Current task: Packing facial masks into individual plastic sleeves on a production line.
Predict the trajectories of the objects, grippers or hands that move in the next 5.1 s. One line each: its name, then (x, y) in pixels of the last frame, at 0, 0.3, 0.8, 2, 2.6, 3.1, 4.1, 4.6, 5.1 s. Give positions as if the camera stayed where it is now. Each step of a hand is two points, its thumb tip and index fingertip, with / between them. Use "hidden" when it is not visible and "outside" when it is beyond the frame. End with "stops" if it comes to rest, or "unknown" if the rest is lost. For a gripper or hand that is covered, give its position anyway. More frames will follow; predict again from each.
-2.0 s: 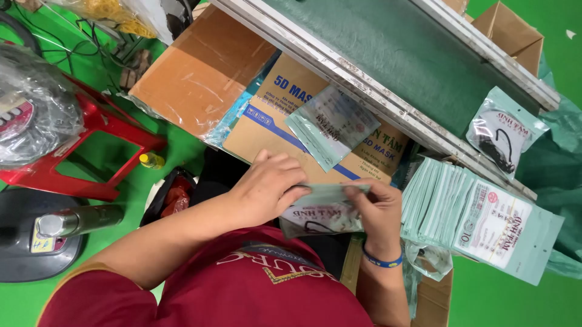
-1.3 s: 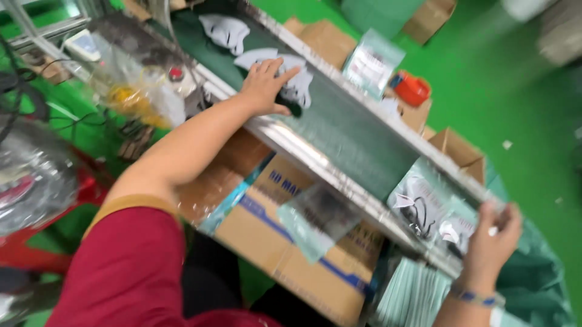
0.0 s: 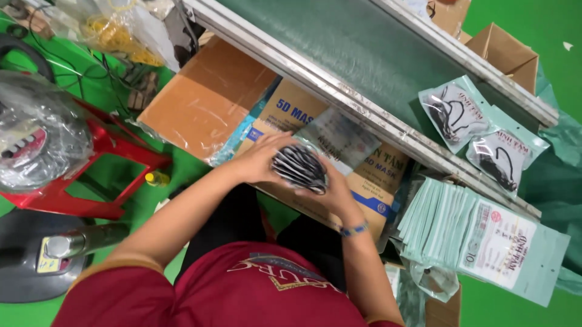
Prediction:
mint-green plastic mask pouch: (340, 139) (340, 139) (335, 140) (333, 138) (337, 164) (317, 250) (359, 210) (474, 115) (474, 115)
bunch of grey masks with black loops: (299, 168) (298, 185) (238, 204) (294, 195) (318, 154) (318, 258) (349, 221) (476, 114) (476, 114)
stack of empty mint-green sleeves: (511, 249) (511, 249) (511, 249) (511, 249) (511, 249) (511, 249) (511, 249) (495, 249) (483, 221)
left hand: (284, 181)/(293, 145) (287, 186)/(298, 155) (240, 195)/(253, 175) (289, 198)/(304, 166) (301, 171)/(307, 158) (304, 226)/(304, 217) (333, 188)/(322, 179) (488, 223)/(493, 198) (498, 205)/(513, 190)
right hand: (300, 195)/(316, 153) (298, 186)/(306, 160) (315, 167)/(316, 161) (322, 147)/(316, 138) (301, 180)/(316, 152) (313, 228)/(317, 224) (394, 196)/(395, 191) (461, 271)/(464, 274) (485, 265)/(509, 279)

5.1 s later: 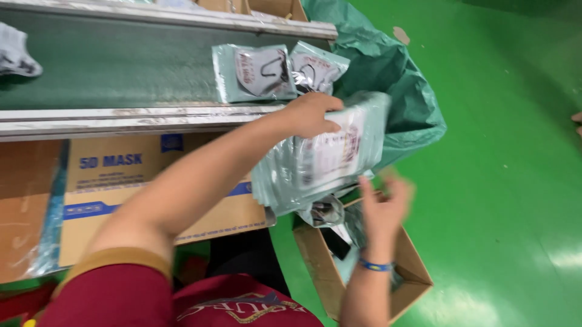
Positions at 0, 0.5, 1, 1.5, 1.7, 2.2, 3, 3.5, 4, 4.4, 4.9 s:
stack of empty mint-green sleeves: (335, 150) (208, 147) (184, 193) (212, 190) (215, 178) (169, 190) stops
bunch of grey masks with black loops: (15, 52) (15, 52) (15, 52) outside (32, 50) (68, 15) (114, 197) (124, 210) (104, 212) (99, 219) (116, 222)
left hand: (336, 130)/(340, 110) (247, 165)/(237, 163) outside (2, 90)/outside (39, 82)/outside (44, 33)/(42, 34) (96, 233)/(69, 193) (115, 234)/(88, 201) (87, 234)/(83, 222) (77, 241)/(67, 228) (94, 238)/(62, 206)
right hand: (363, 180)/(384, 177) (258, 160)/(258, 156) (224, 183)/(221, 176) (243, 183)/(240, 181) (243, 171)/(252, 164) (195, 175)/(192, 158) (124, 223)/(104, 186) (138, 223)/(101, 183) (101, 169)/(91, 153) (132, 197)/(135, 193) (125, 223)/(91, 201)

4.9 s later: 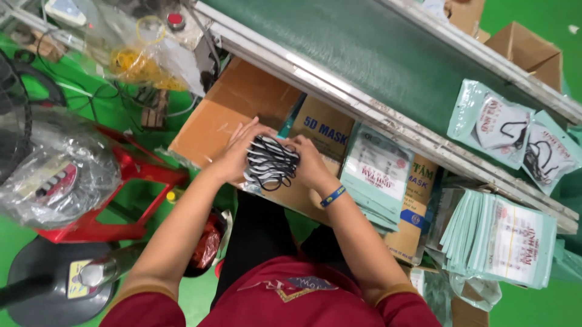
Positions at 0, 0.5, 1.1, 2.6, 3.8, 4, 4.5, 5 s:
bunch of grey masks with black loops: (272, 161) (277, 151) (327, 225) (356, 206) (348, 262) (350, 261) (355, 239) (448, 133)
mint-green plastic mask pouch: hidden hidden (365, 161) (343, 211) (351, 250) (354, 248) (361, 229) (461, 120)
left hand: (267, 167)/(269, 132) (251, 194)/(255, 127) (310, 223)/(313, 204) (335, 205)/(345, 204) (335, 237)/(326, 231) (332, 237)/(323, 230) (344, 226)/(337, 218) (327, 71)/(332, 18)
right hand: (284, 167)/(276, 137) (279, 182)/(269, 172) (356, 196)/(358, 188) (330, 243)/(336, 207) (383, 225)/(383, 217) (385, 228)/(387, 224) (369, 224)/(371, 221) (523, 112)/(521, 107)

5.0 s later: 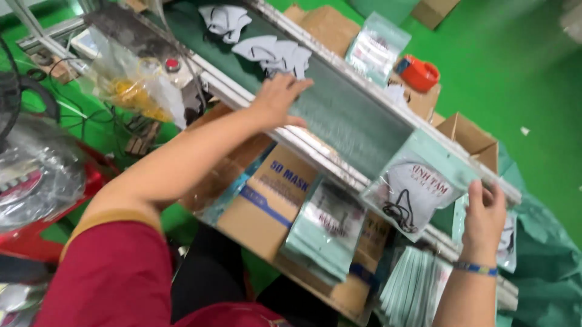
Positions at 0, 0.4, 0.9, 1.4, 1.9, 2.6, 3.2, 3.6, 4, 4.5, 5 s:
bunch of grey masks with black loops: (409, 193) (409, 179) stops
bunch of grey masks with black loops: (275, 55) (292, 68) (286, 164) (258, 183) (256, 215) (305, 266) (323, 221) (281, 301) (286, 310) (297, 308) (298, 301)
mint-green plastic mask pouch: hidden hidden hidden hidden (334, 209) (335, 215) (341, 223) (276, 294) (289, 293) (303, 292) (304, 289)
left hand: (304, 125)/(311, 83) (312, 75)/(311, 73) (273, 178)/(278, 109) (247, 196)/(253, 164) (228, 235)/(240, 211) (295, 266)/(302, 245) (301, 225)/(309, 214) (289, 303)/(291, 288) (287, 277)/(285, 259) (287, 279)/(283, 270) (287, 278)/(281, 273)
right hand: (471, 183)/(470, 178) (364, 176)/(373, 161) (277, 180)/(287, 164) (263, 200)/(267, 168) (275, 239)/(280, 226) (331, 225)/(324, 212) (298, 240)/(314, 213) (291, 296)/(300, 255) (303, 272)/(303, 266) (334, 276)/(334, 269) (324, 279)/(326, 276)

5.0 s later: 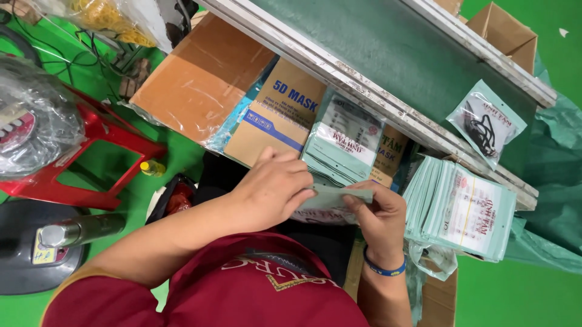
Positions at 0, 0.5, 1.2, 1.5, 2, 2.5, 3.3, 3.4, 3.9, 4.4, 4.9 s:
bunch of grey masks with black loops: (325, 213) (324, 203) (329, 203) (337, 200) (348, 199) (487, 129) (463, 92) stops
mint-green plastic mask pouch: (329, 203) (329, 193) (340, 195) (339, 190) (354, 190) (491, 118) (468, 91) stops
bunch of grey masks with black loops: hidden hidden hidden hidden hidden outside (351, 23) (344, 42) (257, 107) (268, 123) (239, 159)
left hand: (310, 197)/(304, 193) (305, 192)/(302, 179) (307, 191)/(303, 180) (326, 193)/(329, 153) (341, 189)/(339, 180) (301, 88)/(291, 82) (352, 35)/(345, 29) (338, 61)/(333, 29) (246, 136)/(251, 90) (255, 126)/(259, 99) (229, 152)/(244, 137)
right hand: (348, 198)/(350, 195) (349, 193)/(347, 185) (362, 192)/(365, 189) (352, 191)/(355, 186) (364, 197)/(361, 186) (545, 101)/(530, 99) (308, 82)/(347, 39) (309, 87)/(330, 61) (263, 126)/(269, 101) (271, 129)/(274, 112) (316, 171)/(314, 161)

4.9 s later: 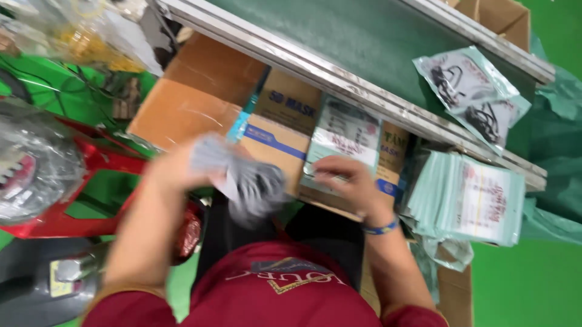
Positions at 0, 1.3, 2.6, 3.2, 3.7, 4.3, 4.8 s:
bunch of grey masks with black loops: (241, 180) (343, 158) (342, 243) (336, 232) (336, 227) (447, 97) (447, 97)
mint-green plastic mask pouch: (345, 139) (369, 164) (345, 231) (336, 223) (332, 216) (451, 93) (451, 93)
bunch of grey masks with black loops: hidden hidden hidden hidden outside outside (316, 29)
left hand: (230, 174)/(243, 155) (321, 174)/(326, 166) (326, 219)/(320, 211) (327, 217)/(326, 198) (316, 197)/(315, 176) (251, 3)/outside (323, 39)/(313, 26)
right hand: (320, 181)/(316, 170) (323, 183)/(337, 153) (372, 217)/(373, 212) (350, 219)/(349, 211) (371, 205)/(366, 195) (433, 120)/(457, 96) (283, 97)/(324, 45)

